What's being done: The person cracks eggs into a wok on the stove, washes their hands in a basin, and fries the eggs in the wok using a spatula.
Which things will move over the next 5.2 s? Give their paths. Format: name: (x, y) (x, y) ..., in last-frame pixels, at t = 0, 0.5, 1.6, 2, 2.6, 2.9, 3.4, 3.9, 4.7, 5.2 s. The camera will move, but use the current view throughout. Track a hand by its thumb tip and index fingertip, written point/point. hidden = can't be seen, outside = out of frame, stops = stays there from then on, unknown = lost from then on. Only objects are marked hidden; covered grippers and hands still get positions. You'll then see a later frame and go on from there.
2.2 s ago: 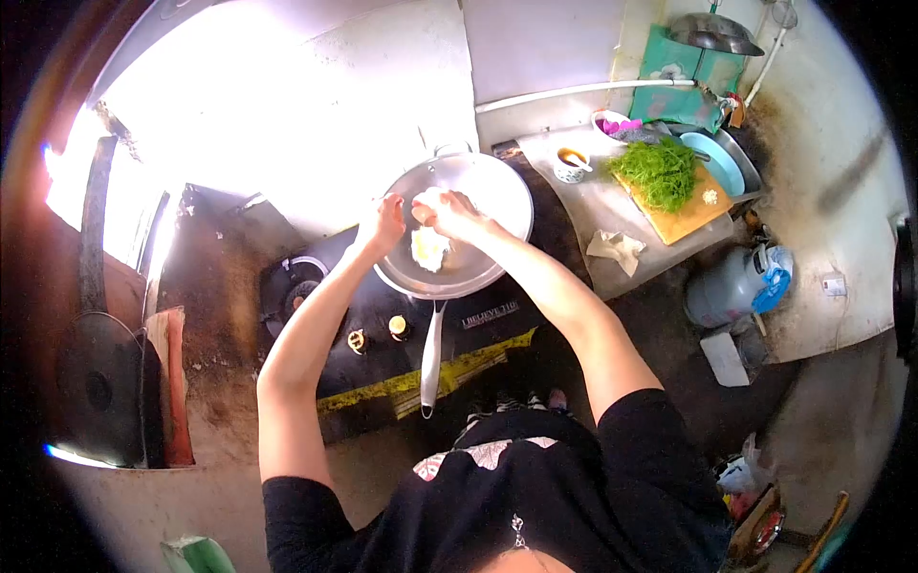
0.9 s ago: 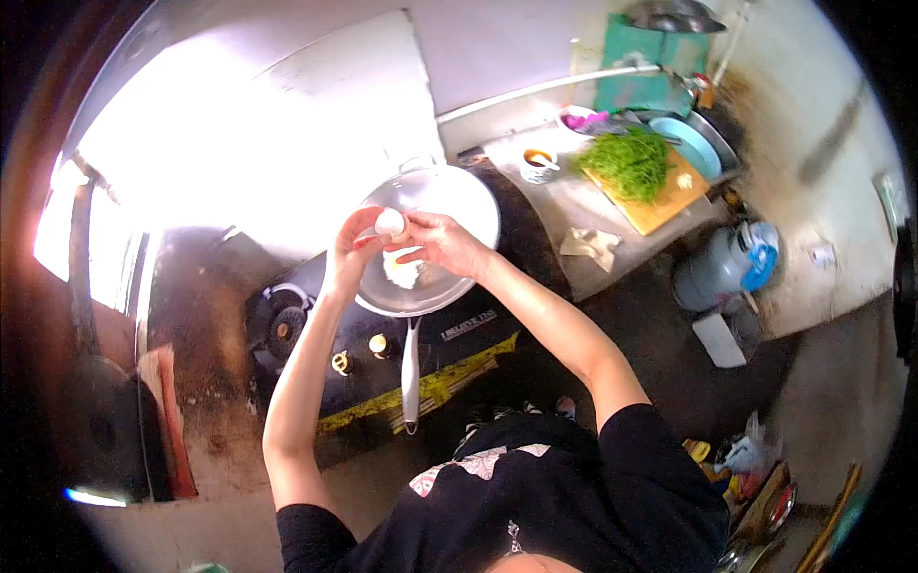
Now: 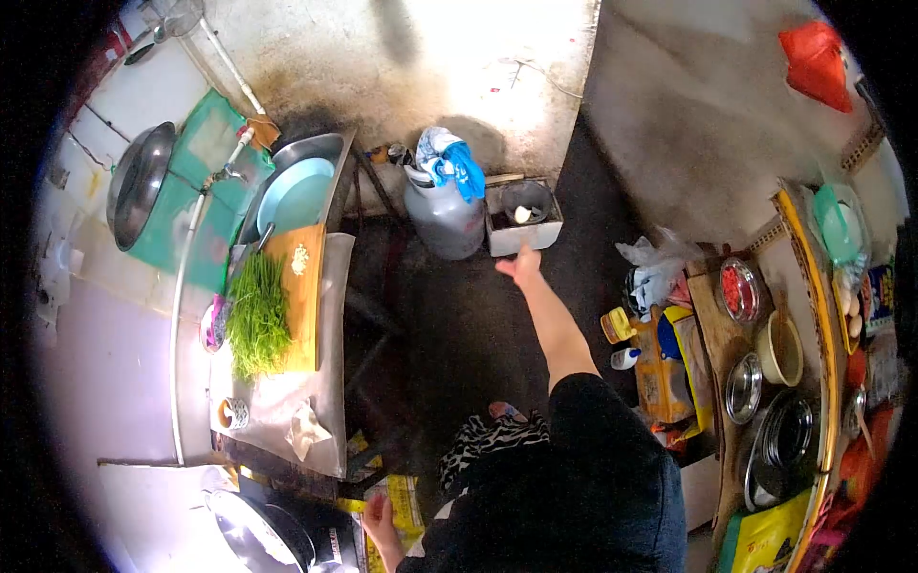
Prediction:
light brown egg: hidden hidden hidden hidden hidden hidden hidden hidden (412, 518) (381, 508)
left hand: (386, 503)/(381, 496) outside outside/(407, 571) (425, 537)/(432, 531) (510, 496)/(513, 486) (488, 492)/(491, 487) (472, 515)/(477, 511) (457, 532)/(462, 526) outside outside
right hand: (517, 237)/(509, 247) (474, 378)/(477, 379) outside/(364, 563) unknown

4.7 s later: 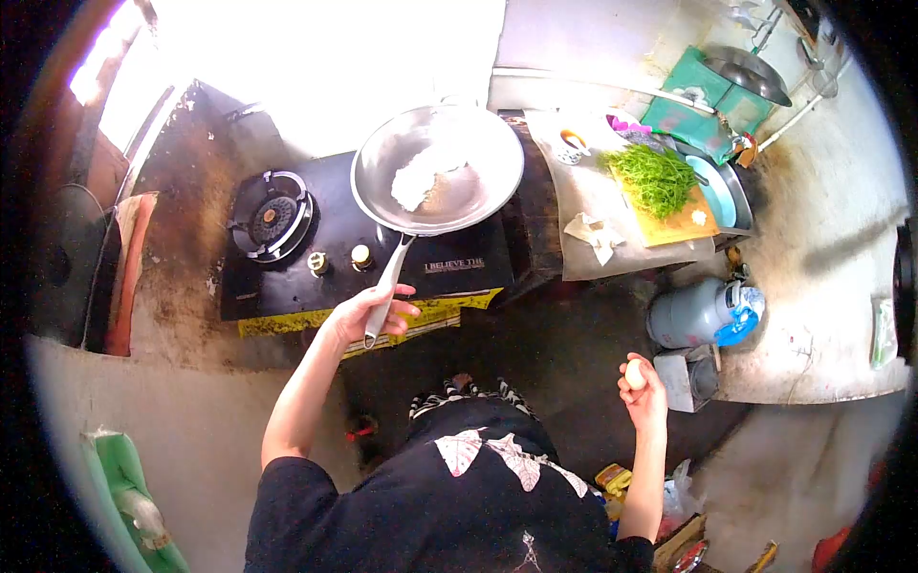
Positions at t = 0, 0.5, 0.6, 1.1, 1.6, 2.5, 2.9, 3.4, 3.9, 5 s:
steel wok with long handle: (438, 169) (436, 169) (437, 170) (448, 170) (449, 166) (418, 166) (415, 157) (407, 172) (403, 172) (423, 165)
light brown egg: (635, 375) (632, 344) (635, 340) (646, 328) (603, 320) (544, 303) (584, 308) (561, 310) (538, 294) (528, 304)
left hand: (388, 287)/(411, 293) (412, 299)/(411, 300) (419, 299)/(418, 300) (446, 297)/(446, 299) (450, 288)/(446, 291) (425, 315)/(422, 314) (418, 298)/(418, 298) (409, 313)/(406, 313) (415, 309)/(411, 307) (409, 301)/(408, 300)
right hand: (647, 365)/(634, 357) (642, 332)/(628, 327) (643, 327)/(630, 322) (653, 317)/(639, 312) (607, 298)/(594, 309) (538, 292)/(527, 294) (580, 288)/(569, 292) (561, 289)/(549, 297) (540, 284)/(527, 281) (533, 289)/(516, 301)

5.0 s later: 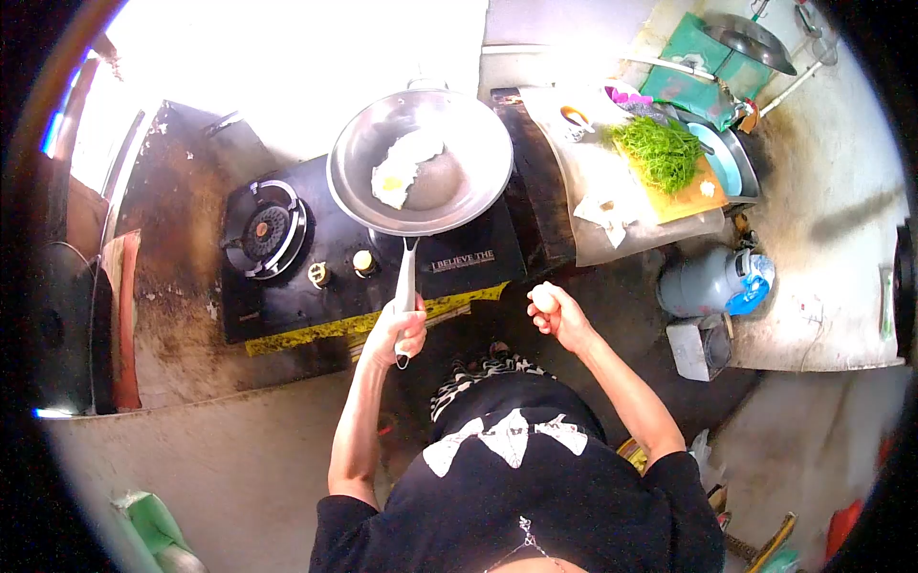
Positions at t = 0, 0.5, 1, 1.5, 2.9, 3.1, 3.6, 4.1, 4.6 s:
light brown egg: (545, 299) (539, 306) (532, 305) (521, 294) (523, 271) (525, 248) (473, 200) (460, 139) (451, 123)
left hand: (422, 313)/(420, 311) (418, 314)/(414, 311) (415, 314)/(412, 311) (405, 311)/(410, 305) (411, 326)/(402, 309) (401, 311)/(385, 294) (466, 194)/(469, 185) (452, 135)/(449, 137) (449, 121)/(445, 128)
right hand: (549, 283)/(532, 297) (543, 293)/(530, 298) (532, 300)/(525, 291) (512, 295)/(519, 278) (515, 274)/(525, 255) (539, 236)/(511, 230) (479, 172)/(451, 200) (464, 132)/(454, 136) (449, 129)/(448, 126)

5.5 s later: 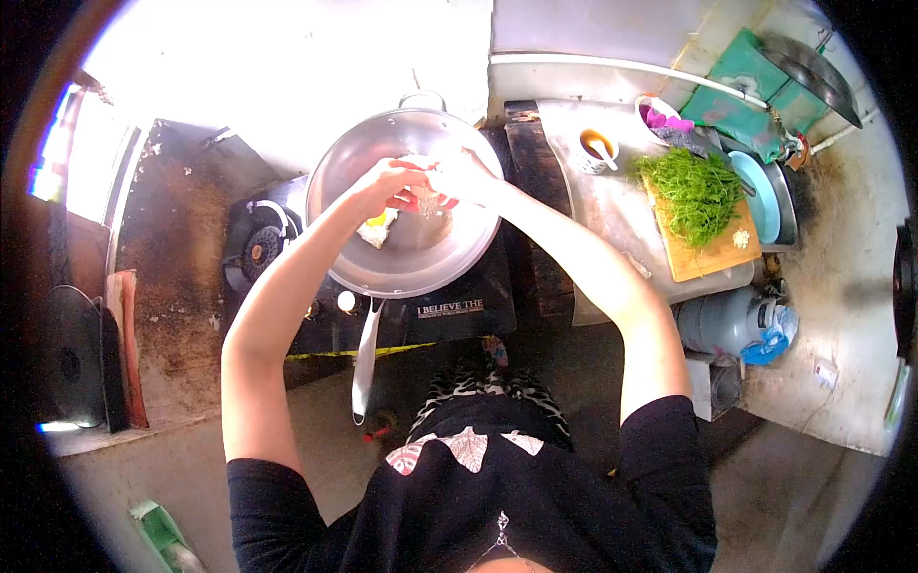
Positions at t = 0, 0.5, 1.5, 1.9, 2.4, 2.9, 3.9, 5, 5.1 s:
left hand: (427, 179)/(428, 176) (425, 184)/(428, 178) (428, 190)/(432, 187) (435, 194)/(436, 192) (419, 187)/(416, 185) (405, 185)/(401, 187) (400, 209)/(395, 200) stops
right hand: (430, 179)/(425, 176) (430, 184)/(427, 180) (440, 196)/(430, 189) (444, 193)/(428, 178) (445, 187)/(418, 166) (446, 192)/(422, 170) (430, 184)/(433, 173) stops

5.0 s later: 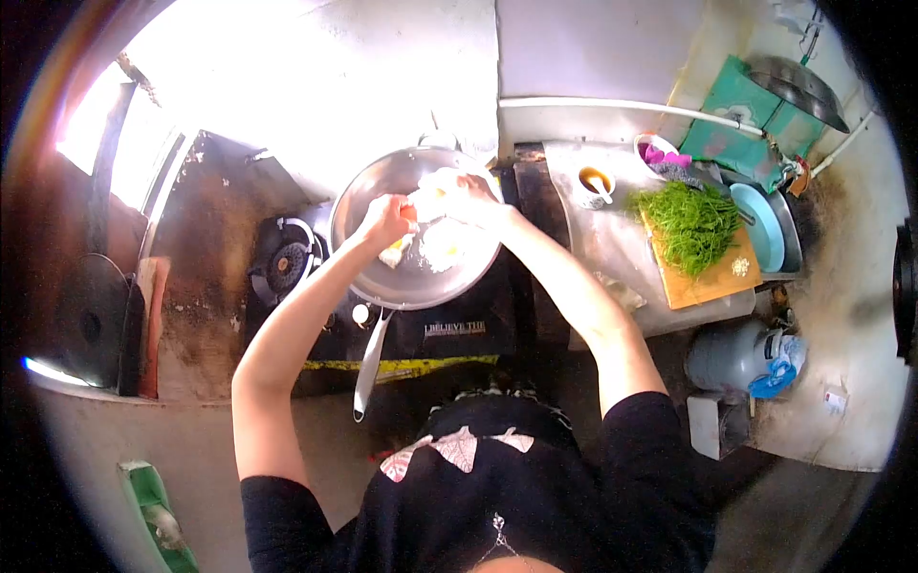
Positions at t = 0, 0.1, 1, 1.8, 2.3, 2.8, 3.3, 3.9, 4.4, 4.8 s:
light brown egg: (433, 205) (433, 207) (433, 203) (455, 188) (445, 194) (446, 202) (430, 248) (620, 439) (770, 445) hidden
left hand: (413, 225)/(408, 218) (414, 227)/(408, 221) (413, 226)/(410, 214) (438, 231)/(438, 215) (427, 229)/(428, 212) (403, 224)/(412, 205) (431, 260)/(433, 227) (594, 419)/(612, 390) (635, 404)/(630, 394) (565, 398)/(563, 415)
right hand: (440, 204)/(423, 192) (440, 207)/(424, 196) (435, 204)/(426, 192) (456, 194)/(453, 177) (445, 195)/(451, 190) (443, 204)/(441, 196) (456, 256)/(437, 235) (636, 430)/(629, 421) (746, 434)/(738, 433) (683, 428)/(681, 428)

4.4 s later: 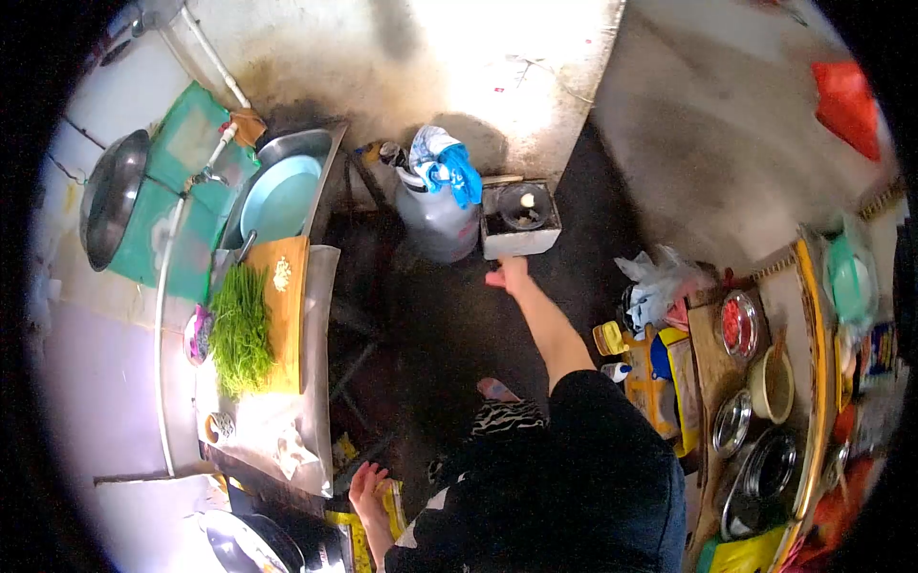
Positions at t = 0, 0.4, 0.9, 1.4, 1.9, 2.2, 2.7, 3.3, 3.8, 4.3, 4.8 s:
left hand: (369, 472)/(367, 465) (357, 525)/(370, 533) outside outside outside (347, 571)/outside outside outside outside (292, 523)/(304, 496) (251, 348)/(277, 314)
right hand: (495, 250)/(496, 256) (482, 319)/(481, 323) (413, 361)/(420, 381) (331, 517)/(350, 525) (341, 493)/(350, 500) (354, 459)/(359, 464) (349, 450)/(354, 456) (333, 546)/(338, 548) (363, 527)/(365, 530) (377, 438)/(375, 444) (323, 282)/(317, 291)

